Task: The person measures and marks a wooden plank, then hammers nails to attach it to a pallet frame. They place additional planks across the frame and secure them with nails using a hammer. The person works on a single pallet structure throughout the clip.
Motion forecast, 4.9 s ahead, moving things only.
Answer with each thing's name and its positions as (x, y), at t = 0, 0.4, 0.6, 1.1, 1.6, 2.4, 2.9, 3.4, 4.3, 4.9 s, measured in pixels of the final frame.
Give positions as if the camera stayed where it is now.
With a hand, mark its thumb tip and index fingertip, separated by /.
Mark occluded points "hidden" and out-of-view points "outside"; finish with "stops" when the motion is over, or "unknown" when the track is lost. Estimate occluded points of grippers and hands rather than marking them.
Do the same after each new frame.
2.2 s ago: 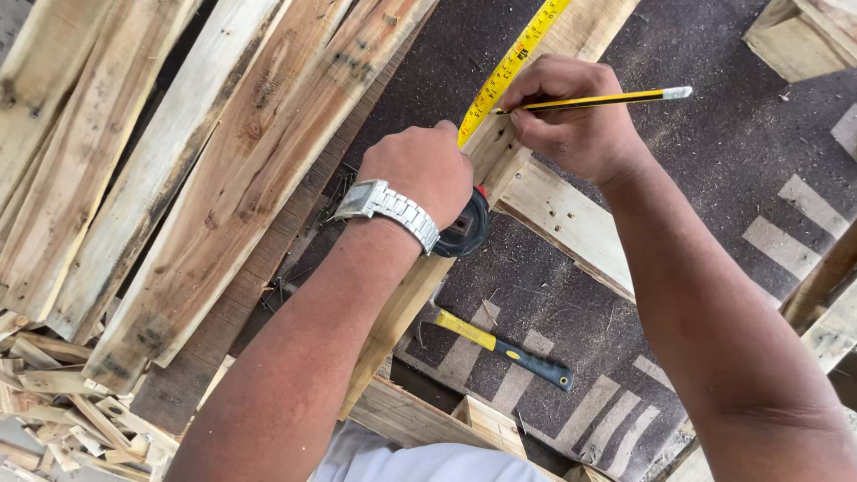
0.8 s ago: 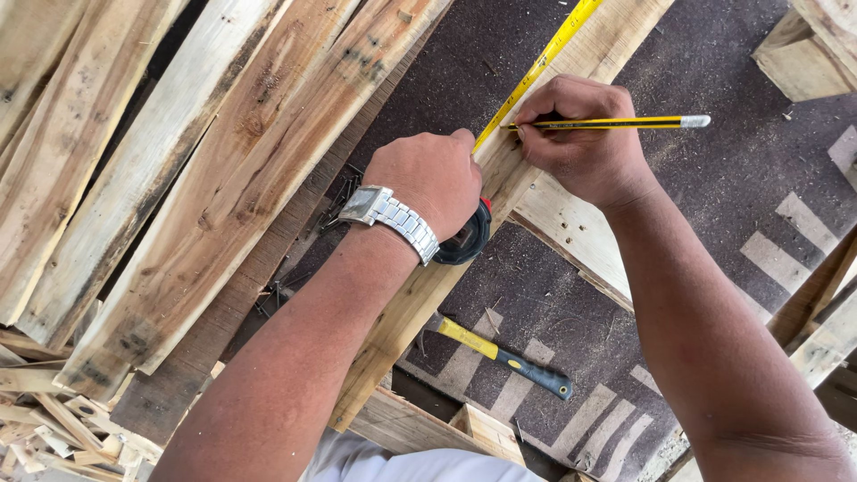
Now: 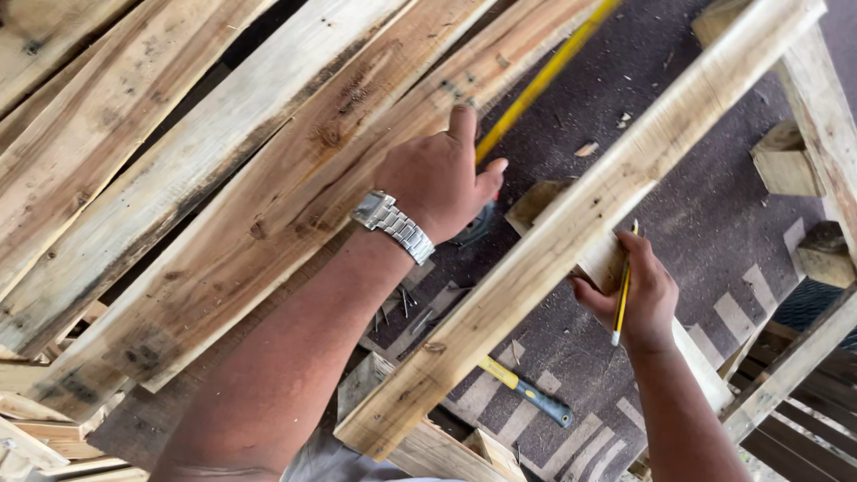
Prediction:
black and red tape measure: (471, 221) (513, 171) (493, 180) (477, 168) stops
yellow and black pencil: (624, 285) (619, 290) (618, 293) (612, 296) (601, 290) (580, 273) (606, 286) (606, 290) (590, 288) (558, 267)
left hand: (509, 165)/(468, 125) (575, 135)/(524, 77) (529, 159)/(495, 114) (563, 234)/(558, 191) (550, 222)/(547, 184) (409, 274)/(423, 268) (439, 242)/(450, 240) (446, 199)/(458, 190) (574, 219)/(587, 206) (569, 212)/(579, 207)
right hand: (570, 274)/(619, 234) (572, 284)/(621, 247) (571, 286)/(619, 250) (561, 287)/(610, 254) (553, 282)/(599, 247) (549, 268)/(592, 236) (559, 278)/(605, 245) (561, 281)/(606, 252) (544, 281)/(594, 247) (539, 275)/(585, 244)

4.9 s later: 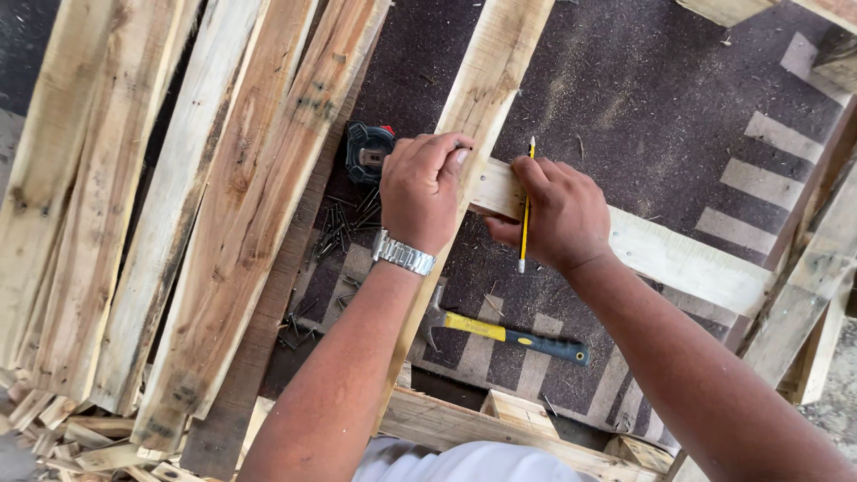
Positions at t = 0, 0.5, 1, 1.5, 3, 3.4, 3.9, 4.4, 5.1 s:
yellow and black pencil: (526, 205) (523, 203) (559, 178) (244, 66) stops
yellow and black claw hammer: (503, 333) (503, 333) (503, 333) (503, 333) (539, 218) (601, 172) (600, 181) (739, 319) (772, 139)
left hand: (464, 151)/(468, 142) (460, 156)/(464, 149) (456, 155)/(463, 150) (460, 152)/(469, 150) (466, 153)/(469, 149) (430, 139)/(436, 110) (406, 147)/(412, 140) (409, 148)/(413, 144) (403, 132)/(390, 136)
right hand: (488, 221)/(520, 172) (487, 222)/(517, 165) (542, 163)/(538, 127) (512, 344)/(498, 299) (562, 259)/(569, 257) (615, 255)/(609, 252) (600, 266)/(591, 253) (742, 253)/(712, 237) (633, 238)/(621, 234)

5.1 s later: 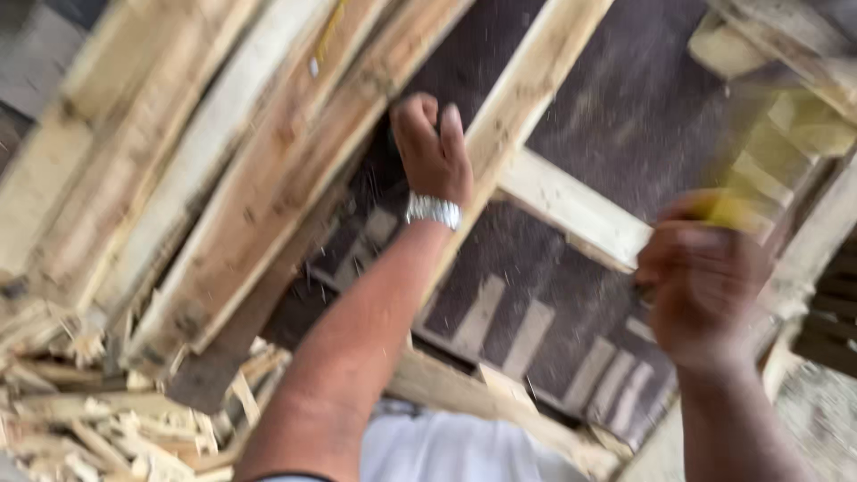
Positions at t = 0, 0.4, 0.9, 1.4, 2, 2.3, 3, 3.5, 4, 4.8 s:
yellow and black claw hammer: (757, 167) (789, 252) (536, 194) (573, 312) (580, 207) (546, 194) (801, 330) (614, 213) (576, 160) (684, 195)
left hand: (449, 109)/(435, 112) (437, 100)/(428, 113) (365, 211)/(354, 191) (410, 156)/(413, 153) (484, 138)/(487, 132) (482, 140)/(484, 134) (463, 236)/(403, 174) (454, 252)/(408, 217) (459, 241)/(411, 192) (400, 182)/(396, 172)
right hand: (631, 239)/(621, 234) (608, 212)/(602, 207) (546, 253)/(554, 265) (564, 349)/(561, 363) (583, 268)/(580, 265) (559, 237)/(562, 247) (637, 273)/(636, 256) (602, 240)/(593, 241) (588, 244)/(576, 244) (605, 246)/(596, 245)

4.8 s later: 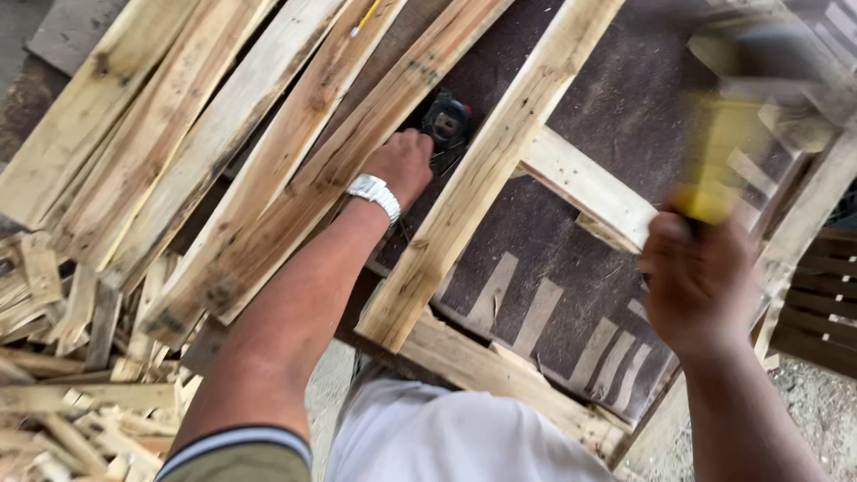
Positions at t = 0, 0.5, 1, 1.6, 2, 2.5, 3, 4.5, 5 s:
yellow and black claw hammer: (716, 161) (710, 217) (543, 182) (545, 341) (609, 295) (572, 318) (722, 387) (555, 433) (763, 407)
left hand: (423, 163)/(419, 153) (329, 278)/(332, 266) (357, 332)/(357, 323) (435, 284)/(436, 274) (525, 98)/(533, 103) (530, 129)/(536, 128) (414, 232)/(420, 223) (414, 275)/(399, 225) (575, 398)/(581, 377)
right hand: (639, 210)/(626, 214) (645, 191)/(629, 215) (549, 211)/(562, 218) (560, 371)/(559, 363) (588, 350)/(583, 345) (572, 368)/(574, 368) (659, 413)/(652, 418) (554, 467)/(559, 465) (709, 430)/(706, 426)

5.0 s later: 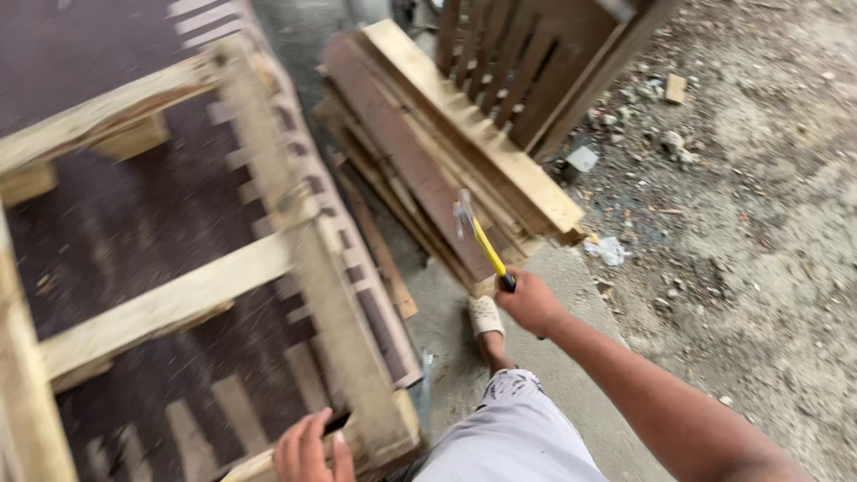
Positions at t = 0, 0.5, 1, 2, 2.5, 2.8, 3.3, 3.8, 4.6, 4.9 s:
yellow and black claw hammer: (486, 245) (468, 297) (397, 375) outside outside stops
reddish-brown plank: (408, 161) (408, 161) (408, 161) (408, 161) (408, 161) (408, 161) (425, 158) (445, 137) stops
pale plank with grey bands: hidden hidden hidden hidden hidden hidden (402, 166) (402, 166) (404, 173) (397, 191)
plank with dark knot: hidden hidden hidden hidden hidden (365, 142) (365, 142) (365, 142) (361, 150) (364, 165)
left hand: (337, 432)/(325, 411) (470, 323)/(449, 301) (388, 299)/(367, 293) outside (350, 410)/(327, 394) (451, 231)/(411, 231) (462, 190)/(450, 195) (469, 201)/(450, 201) (433, 213)/(427, 220) (428, 223)/(408, 232)
right hand: (496, 300)/(503, 294) (502, 333)/(495, 313) (495, 311)/(485, 292) (544, 350)/(541, 335) (549, 292)/(551, 280) (517, 254)/(515, 245) (535, 214)/(529, 211) (521, 210)/(506, 180) stops

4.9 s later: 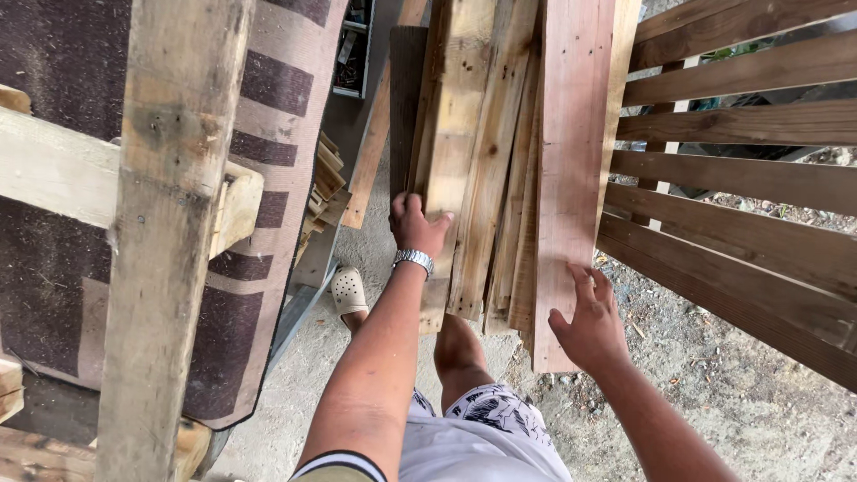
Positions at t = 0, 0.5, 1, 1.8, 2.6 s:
pale plank with grey bands: (455, 141) (446, 141) (421, 177) outside (18, 120)
pale yellow plank: (494, 154) (488, 155) (484, 136) (536, 236) outside
plank with dark knot: (426, 141) (422, 141) hidden hidden (33, 393)
left hand: (451, 209)/(422, 193) (441, 213)/(405, 187) (412, 281)/(400, 262) outside (103, 285)/outside
right hand: (554, 315)/(576, 267) (457, 273)/(503, 235) (446, 241)/(470, 226) (529, 259)/(534, 252) (533, 456)/(555, 434)

